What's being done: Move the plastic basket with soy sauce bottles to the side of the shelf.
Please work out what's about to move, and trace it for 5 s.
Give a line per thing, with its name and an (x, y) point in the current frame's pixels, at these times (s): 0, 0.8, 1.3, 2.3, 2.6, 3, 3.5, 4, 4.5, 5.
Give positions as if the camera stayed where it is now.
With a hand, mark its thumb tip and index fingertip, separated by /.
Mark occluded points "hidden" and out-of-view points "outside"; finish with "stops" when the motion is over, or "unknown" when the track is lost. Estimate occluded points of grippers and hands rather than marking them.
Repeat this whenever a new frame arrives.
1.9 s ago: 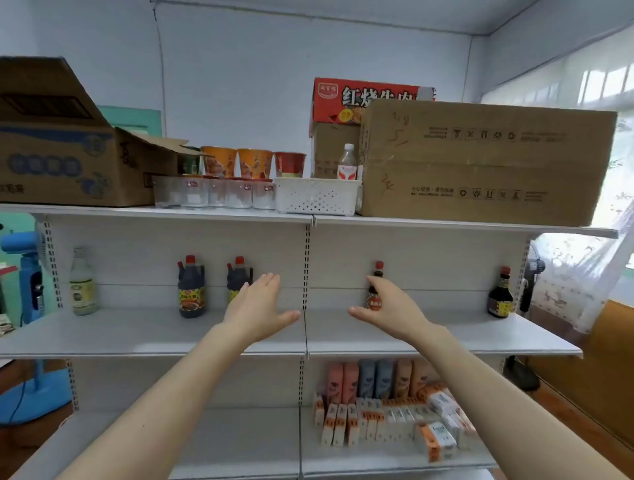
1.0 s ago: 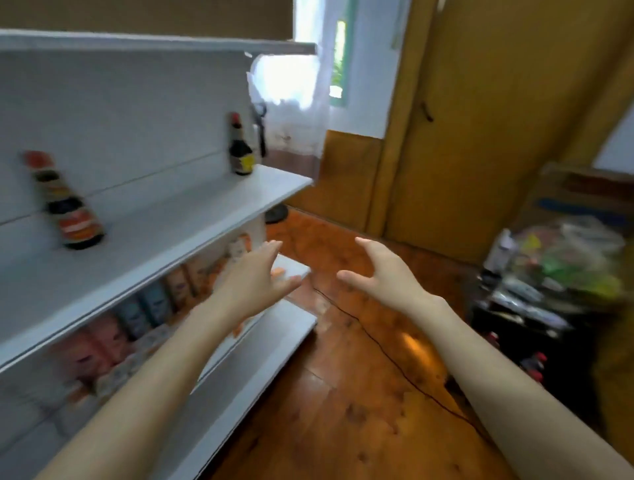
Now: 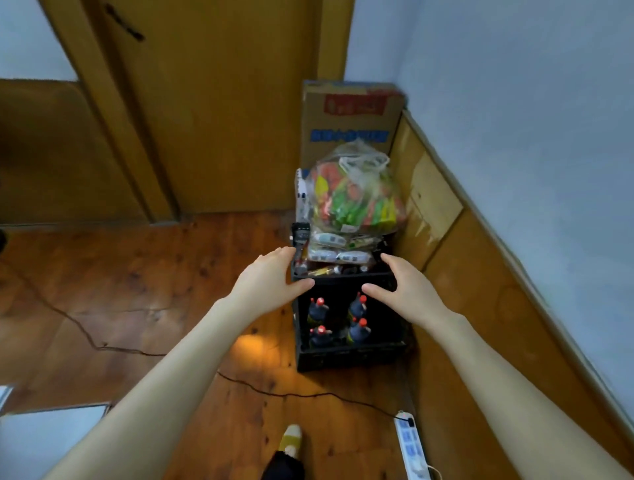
black plastic basket: (352, 323) (352, 323) (352, 323) (344, 313) (337, 297) (308, 269) (222, 391) outside hidden hidden
large soy sauce jug with stickered red cap: (320, 337) (320, 337) (320, 337) (318, 334) (308, 324) (281, 320) outside hidden hidden hidden
large soy sauce jug with red cap: (358, 333) (358, 333) (358, 333) (361, 325) (359, 305) (346, 273) (281, 357) outside hidden hidden
large soy sauce jug with stickered red cap: (317, 312) (317, 312) (317, 312) (314, 305) (299, 291) (254, 275) outside hidden hidden hidden
large soy sauce jug with red cap: (358, 309) (358, 309) (358, 309) (358, 300) (351, 278) (321, 237) (207, 322) outside hidden hidden
left hand: (315, 279)/(295, 241) (340, 272)/(324, 265) (311, 313)/(299, 308) (295, 319)/(292, 305) (276, 307)/(268, 289) (232, 308)/(207, 286) outside unknown
right hand: (360, 282)/(378, 248) (403, 268)/(411, 257) (387, 304)/(397, 297) (398, 302)/(399, 296) (399, 271)/(398, 264) (381, 216)/(377, 209) (273, 236)/(261, 228) outside unknown

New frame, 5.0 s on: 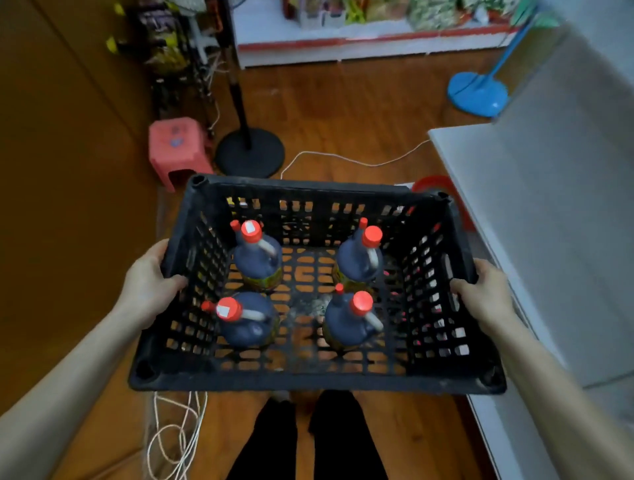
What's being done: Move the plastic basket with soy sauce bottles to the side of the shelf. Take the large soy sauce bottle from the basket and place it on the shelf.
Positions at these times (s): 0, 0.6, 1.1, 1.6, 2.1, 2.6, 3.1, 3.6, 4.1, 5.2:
black plastic basket: (318, 287) (288, 252) (273, 262) (265, 247) (264, 243) (264, 243) (264, 243) (264, 243) (264, 243) hidden
large soy sauce jug with stickered red cap: (247, 320) (251, 273) (245, 280) (239, 264) (237, 259) (237, 259) (242, 253) (237, 240) (237, 174) outside
large soy sauce jug with red cap: (350, 320) (307, 264) (287, 271) (279, 257) (277, 250) (274, 251) (273, 250) (270, 238) (284, 179) outside
large soy sauce jug with stickered red cap: (258, 256) (250, 243) (244, 254) (237, 238) (235, 231) (235, 226) (235, 226) (235, 226) hidden hidden
large soy sauce jug with red cap: (358, 258) (307, 230) (288, 246) (280, 232) (278, 227) (279, 223) (279, 223) (279, 223) (279, 223) hidden
left hand: (185, 277)/(181, 239) (215, 256)/(205, 238) (218, 265)/(210, 252) (211, 249)/(204, 237) (207, 241)/(201, 231) (235, 261)/(229, 241) (245, 245)/(240, 241) (237, 229)/(232, 223) (241, 158)/(231, 154) outside
right hand: (453, 282)/(455, 268) (359, 236)/(362, 229) (326, 247)/(328, 242) (317, 231)/(318, 229) (314, 226)/(318, 223) (272, 253)/(279, 243) (269, 244)/(274, 242) (270, 230)/(272, 227) (290, 170)/(291, 164) outside

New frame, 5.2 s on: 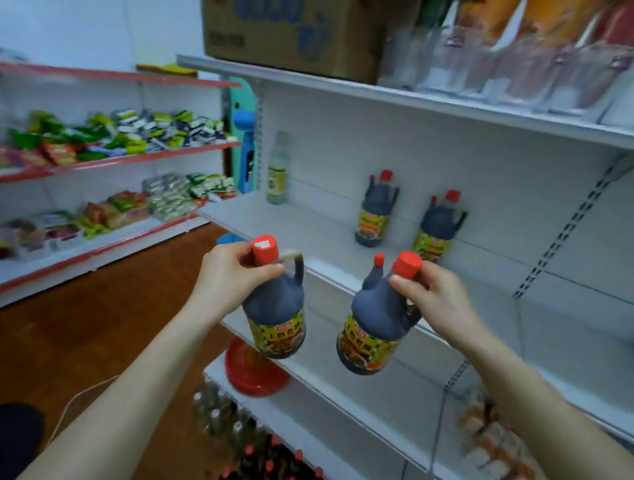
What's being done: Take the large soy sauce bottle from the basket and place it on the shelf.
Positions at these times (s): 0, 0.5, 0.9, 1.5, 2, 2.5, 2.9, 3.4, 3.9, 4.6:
large soy sauce jug with stickered red cap: (274, 305) (369, 254) (380, 250) (379, 251) (405, 257) (402, 258) (404, 257) (406, 257) (402, 260) (418, 256)
large soy sauce jug with red cap: (377, 317) (442, 263) (438, 256) (440, 257) (485, 256) (478, 247) stops
left hand: (283, 265)/(271, 262) (385, 224)/(378, 221) (400, 216)/(391, 214) (391, 263)/(374, 228) (424, 264)/(400, 235) (419, 271)/(403, 236) (429, 267)/(402, 234) (429, 265)/(404, 235) (419, 270)/(402, 238) (426, 275)/(414, 246)
right hand: (391, 276)/(400, 283) (455, 234)/(461, 239) (449, 228)/(456, 235) (422, 274)/(450, 260) (477, 273)/(495, 259) (467, 271)/(482, 255) (456, 270)/(472, 259) (458, 271)/(470, 257) (459, 271)/(474, 259) (454, 303)/(476, 304)

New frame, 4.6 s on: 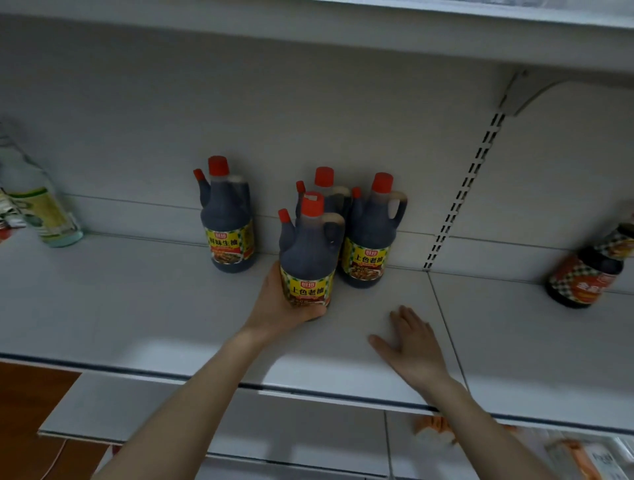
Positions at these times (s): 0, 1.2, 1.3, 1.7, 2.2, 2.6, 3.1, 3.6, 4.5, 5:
left hand: (323, 306)/(297, 264) (326, 315)/(289, 275) (325, 314)/(287, 274) (305, 337)/(263, 312) outside unknown
right hand: (369, 332)/(391, 307) (371, 333)/(392, 307) (371, 333)/(392, 307) (371, 333)/(390, 309) outside/(206, 443) outside outside outside outside outside

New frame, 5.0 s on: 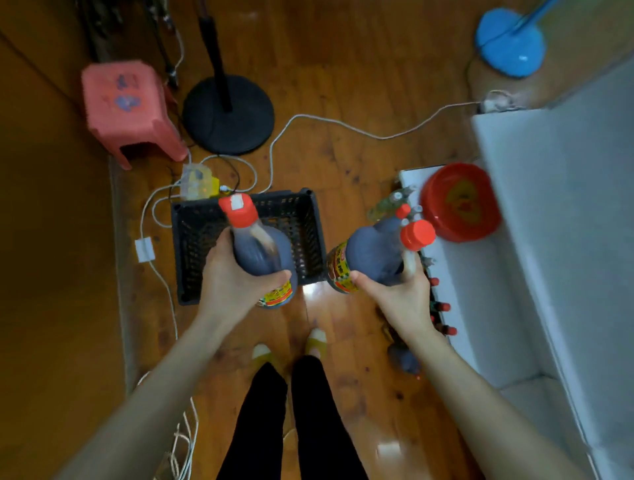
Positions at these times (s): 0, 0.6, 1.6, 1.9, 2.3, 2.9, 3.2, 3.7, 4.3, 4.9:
large soy sauce jug with stickered red cap: (262, 252) outside outside outside outside outside outside outside outside outside
large soy sauce jug with red cap: (373, 255) outside outside outside outside outside outside outside outside outside
left hand: (288, 275)/(249, 231) outside outside outside outside outside outside outside outside outside
right hand: (352, 274)/(385, 239) outside unknown

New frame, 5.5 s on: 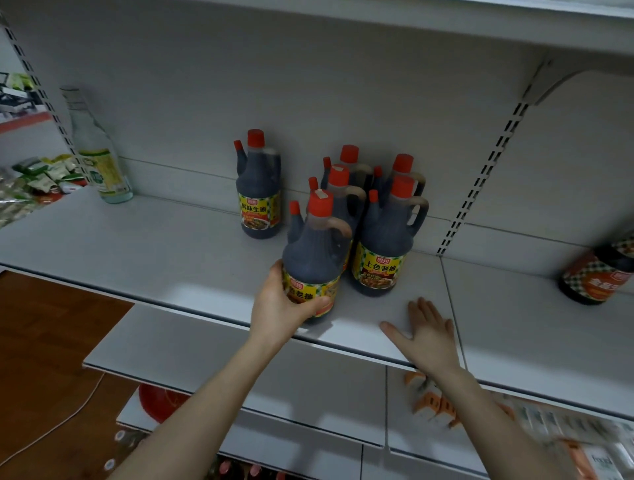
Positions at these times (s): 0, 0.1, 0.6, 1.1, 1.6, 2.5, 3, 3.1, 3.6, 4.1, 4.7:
large soy sauce jug with stickered red cap: (313, 259) (318, 261) (316, 261) (317, 261) (316, 263) (320, 295) hidden hidden hidden hidden hidden
left hand: (329, 299)/(293, 258) (338, 304)/(301, 261) (326, 324)/(296, 292) (331, 322)/(293, 299) (330, 322)/(292, 297) outside outside outside outside outside outside
right hand: (382, 325)/(411, 301) (386, 325)/(411, 300) (385, 324)/(412, 301) (384, 324)/(412, 300) (383, 323)/(412, 299) (366, 470)/(367, 437) outside outside outside outside outside

